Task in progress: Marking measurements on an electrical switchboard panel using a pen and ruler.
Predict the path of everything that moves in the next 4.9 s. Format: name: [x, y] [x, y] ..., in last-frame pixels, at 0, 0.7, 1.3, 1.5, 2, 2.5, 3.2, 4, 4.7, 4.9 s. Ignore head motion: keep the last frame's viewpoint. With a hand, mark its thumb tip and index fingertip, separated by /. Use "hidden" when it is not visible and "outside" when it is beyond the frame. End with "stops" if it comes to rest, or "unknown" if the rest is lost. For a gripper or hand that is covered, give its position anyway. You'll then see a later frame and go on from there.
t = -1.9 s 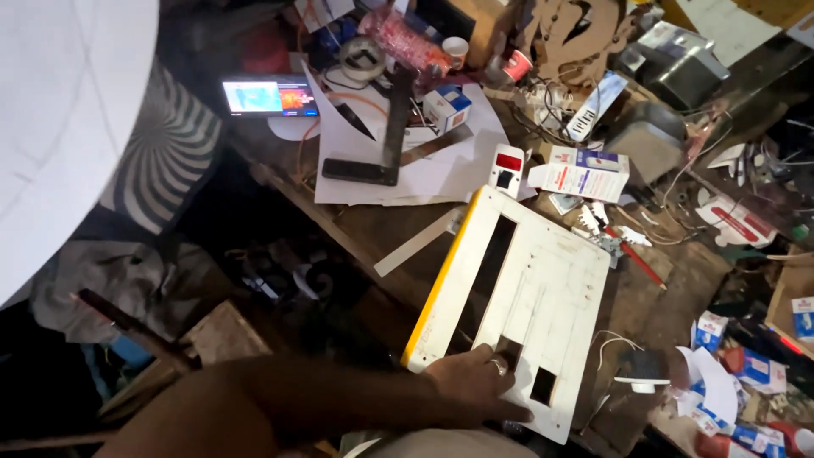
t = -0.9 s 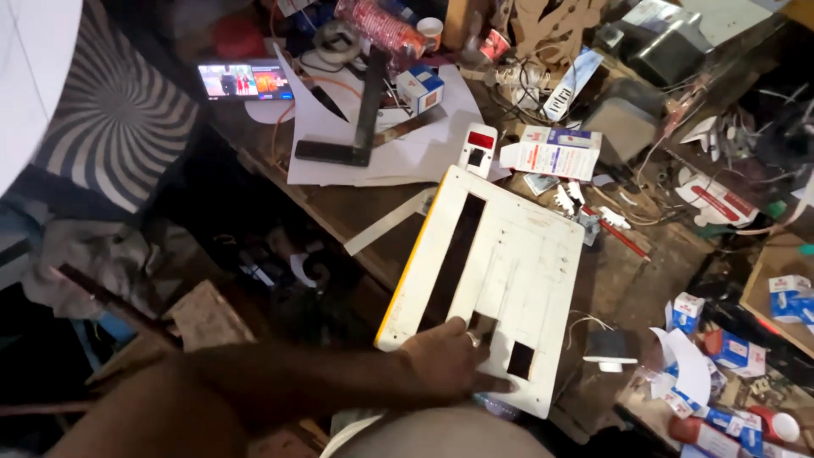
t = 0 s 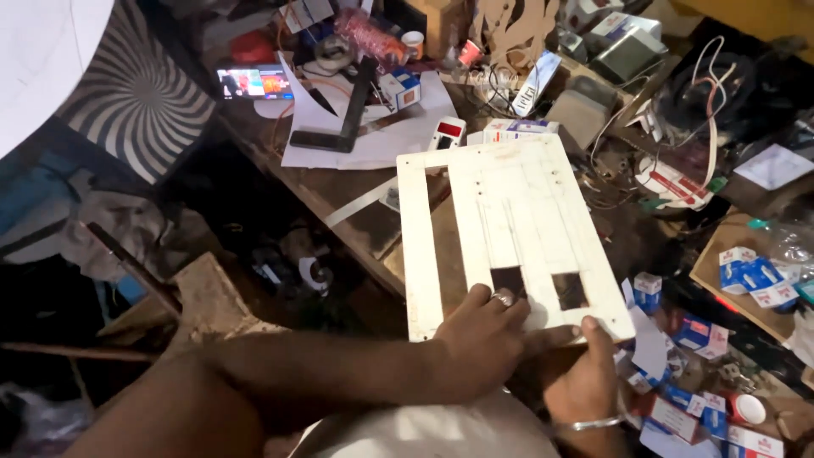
white switchboard panel with cutouts: [509, 242] [509, 241] [477, 255] [484, 269] [496, 290] [500, 293] [499, 294] [501, 295] stops
fan regulator with white knob: hidden hidden [609, 343] [651, 336] [604, 343] [587, 354] [574, 332] [556, 336] [563, 317] [564, 319]
left hand: [520, 356]/[575, 331] [400, 284]/[430, 260] [408, 302]/[430, 288] [418, 310]/[442, 296] [451, 351]/[462, 315] [457, 359]/[465, 315] [451, 353]/[466, 314] [450, 350]/[466, 313] [458, 358]/[472, 318] [447, 284]/[448, 260]
right hand: [592, 319]/[558, 293] [650, 275]/[622, 248] [588, 353]/[621, 328] [624, 341]/[676, 328] [579, 352]/[622, 337] [573, 367]/[604, 335] [563, 348]/[580, 312] [550, 337]/[566, 322] [553, 304]/[576, 314] [561, 305]/[582, 314]

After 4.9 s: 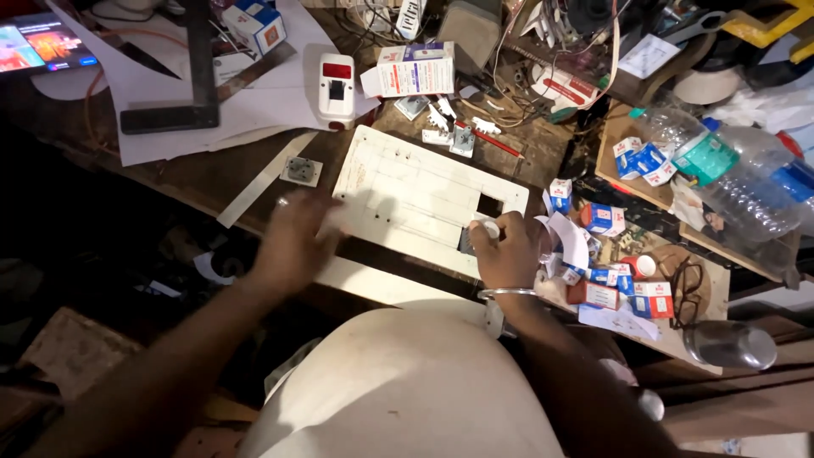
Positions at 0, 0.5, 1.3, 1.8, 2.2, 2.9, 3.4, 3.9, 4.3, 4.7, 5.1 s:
small white switch: [435, 136] [435, 136] [460, 128] [478, 279] [463, 297] [498, 242] stops
white paper sheet with curved cut: [267, 89] [267, 89] [267, 89] [267, 89] [267, 89] [267, 89] [267, 89] [267, 89] [279, 77] [297, 53] [304, 47]
left hand: [354, 240]/[348, 212] [381, 166]/[374, 152] [450, 136]/[445, 122] [474, 288]/[490, 266] [461, 303]/[456, 288] [466, 256]/[476, 220] [398, 176]/[400, 155] [286, 149]/[279, 136] [297, 134]/[279, 123] [290, 98]/[264, 54] [294, 67]/outside
right hand: [474, 226]/[495, 229] [457, 246]/[481, 240] [569, 390]/[577, 379] [501, 306]/[514, 269] [458, 317]/[455, 274] [493, 249]/[500, 225] [486, 250]/[492, 225] [481, 265]/[495, 225] [481, 261]/[497, 230] [484, 263]/[499, 237] [486, 263]/[500, 237]

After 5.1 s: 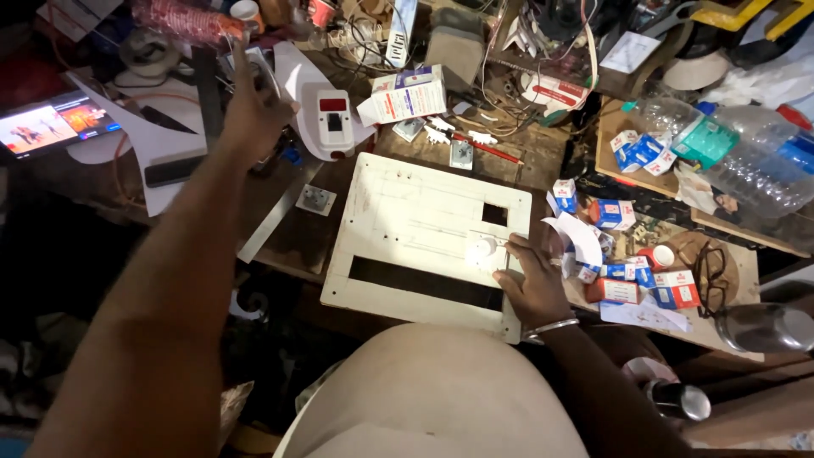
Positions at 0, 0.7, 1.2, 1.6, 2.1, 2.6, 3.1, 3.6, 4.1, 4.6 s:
blue marker pen: [291, 155] [291, 155] [291, 155] [291, 155] [291, 155] [295, 158] [347, 190] [416, 232] [511, 290] [488, 324]
white paper sheet with curved cut: [299, 89] [289, 81] [300, 77] [287, 60] [262, 76] [301, 96] [311, 115] stops
paper with black flower drawing: [248, 111] [254, 84] [248, 96] [226, 63] [178, 83] [215, 64] [228, 96] stops
white switch box with red indicator: [334, 121] [334, 121] [355, 110] [373, 102] stops
white and purple carton: [407, 95] [407, 95] [424, 92] [459, 103] stops
left hand: [294, 107]/[235, 41] [315, 122]/[292, 61] [318, 105]/[320, 94] [287, 56]/[293, 48] [231, 70]/[228, 65] [307, 112]/[316, 88] [318, 83]/[311, 67] [101, 167]/[128, 162] [460, 331]/[464, 303] [478, 340]/[470, 330]
right hand: [497, 275]/[508, 248] [498, 273]/[509, 244] [498, 276]/[511, 246] [500, 279]/[512, 247] [502, 276]/[514, 247] [502, 280]/[514, 249] [508, 286]/[519, 254] [522, 297]/[533, 265] [502, 300]/[486, 295] [492, 345]/[483, 325]

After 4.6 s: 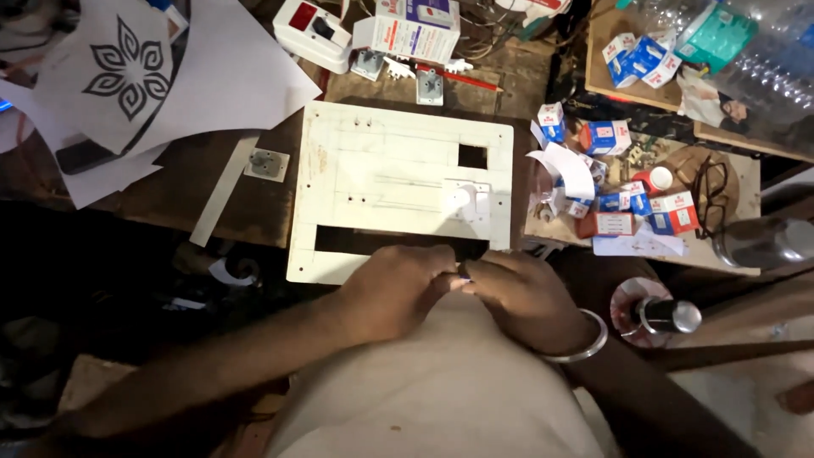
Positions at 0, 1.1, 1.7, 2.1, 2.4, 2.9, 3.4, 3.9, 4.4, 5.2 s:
fan regulator with white knob: [459, 201] [459, 201] [459, 201] [459, 201] [459, 201] [435, 208] stops
small white switch: [482, 204] [482, 204] [482, 204] [482, 204] [482, 204] [458, 212] stops
blue marker pen: [463, 272] [534, 271] [523, 264] [504, 248] [498, 232] [493, 223] [493, 223] [474, 223] stops
left hand: [454, 289]/[445, 280] [456, 292]/[463, 295] [459, 279]/[461, 273] [448, 273]/[439, 268] [446, 266]/[439, 264] [429, 234]/[434, 184] [427, 228]/[456, 200] [424, 226]/[451, 210] stops
right hand: [469, 292]/[458, 273] [553, 275]/[543, 264] [548, 265]/[538, 259] [518, 245]/[512, 236] [487, 239]/[485, 213] [465, 239]/[480, 214] [464, 237]/[479, 212] [449, 239]/[458, 210] stops

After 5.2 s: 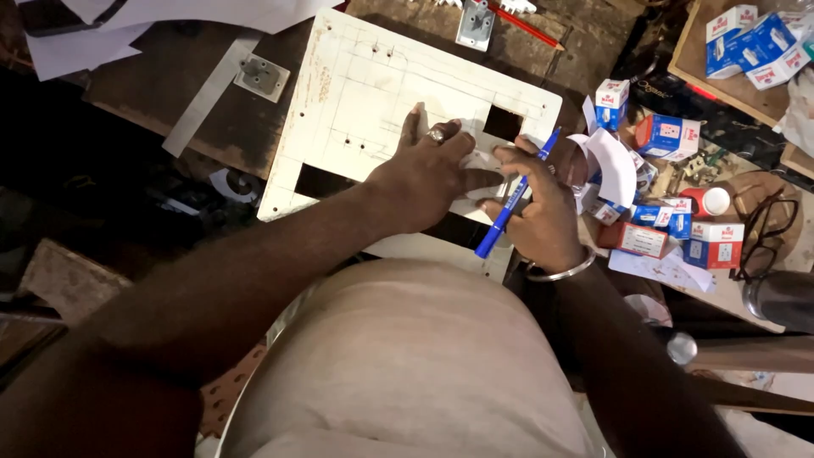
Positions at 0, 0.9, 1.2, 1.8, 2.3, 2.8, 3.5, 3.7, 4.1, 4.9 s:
blue marker pen: [519, 192] [564, 224] [580, 212] [563, 221] [564, 202] [589, 145] [539, 140] [531, 143] [520, 141] [568, 151]
right hand: [484, 205]/[505, 172] [548, 242]/[616, 179] [574, 209]/[582, 196] [558, 217]/[559, 213] [556, 199]/[564, 189] [590, 167]/[619, 101] [510, 149]/[512, 139] [501, 151]/[504, 142] [493, 152]/[496, 142] [539, 157]/[540, 151]

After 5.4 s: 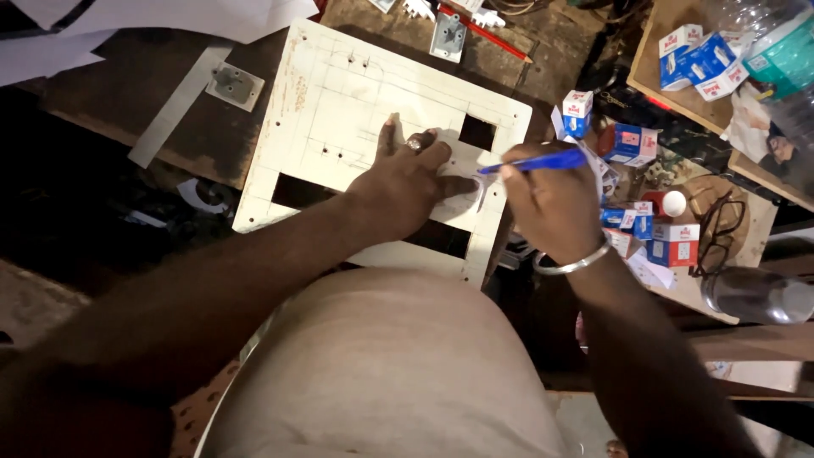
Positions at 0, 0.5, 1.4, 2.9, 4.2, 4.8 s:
small white switch: [480, 188] [480, 186] [481, 183] [487, 169] [504, 148] [510, 132]
blue marker pen: [534, 163] [530, 203] [527, 204] [499, 177] [548, 115] [533, 118]
left hand: [440, 196]/[473, 186] [441, 196]/[473, 190] [439, 196]/[472, 185] [440, 202]/[471, 184] [448, 204]/[469, 169] [443, 204]/[471, 159]
right hand: [500, 175]/[501, 170] [500, 205]/[498, 199] [499, 202]/[497, 193] [475, 211]/[481, 174] [502, 150]/[523, 122] [524, 146]/[508, 122]

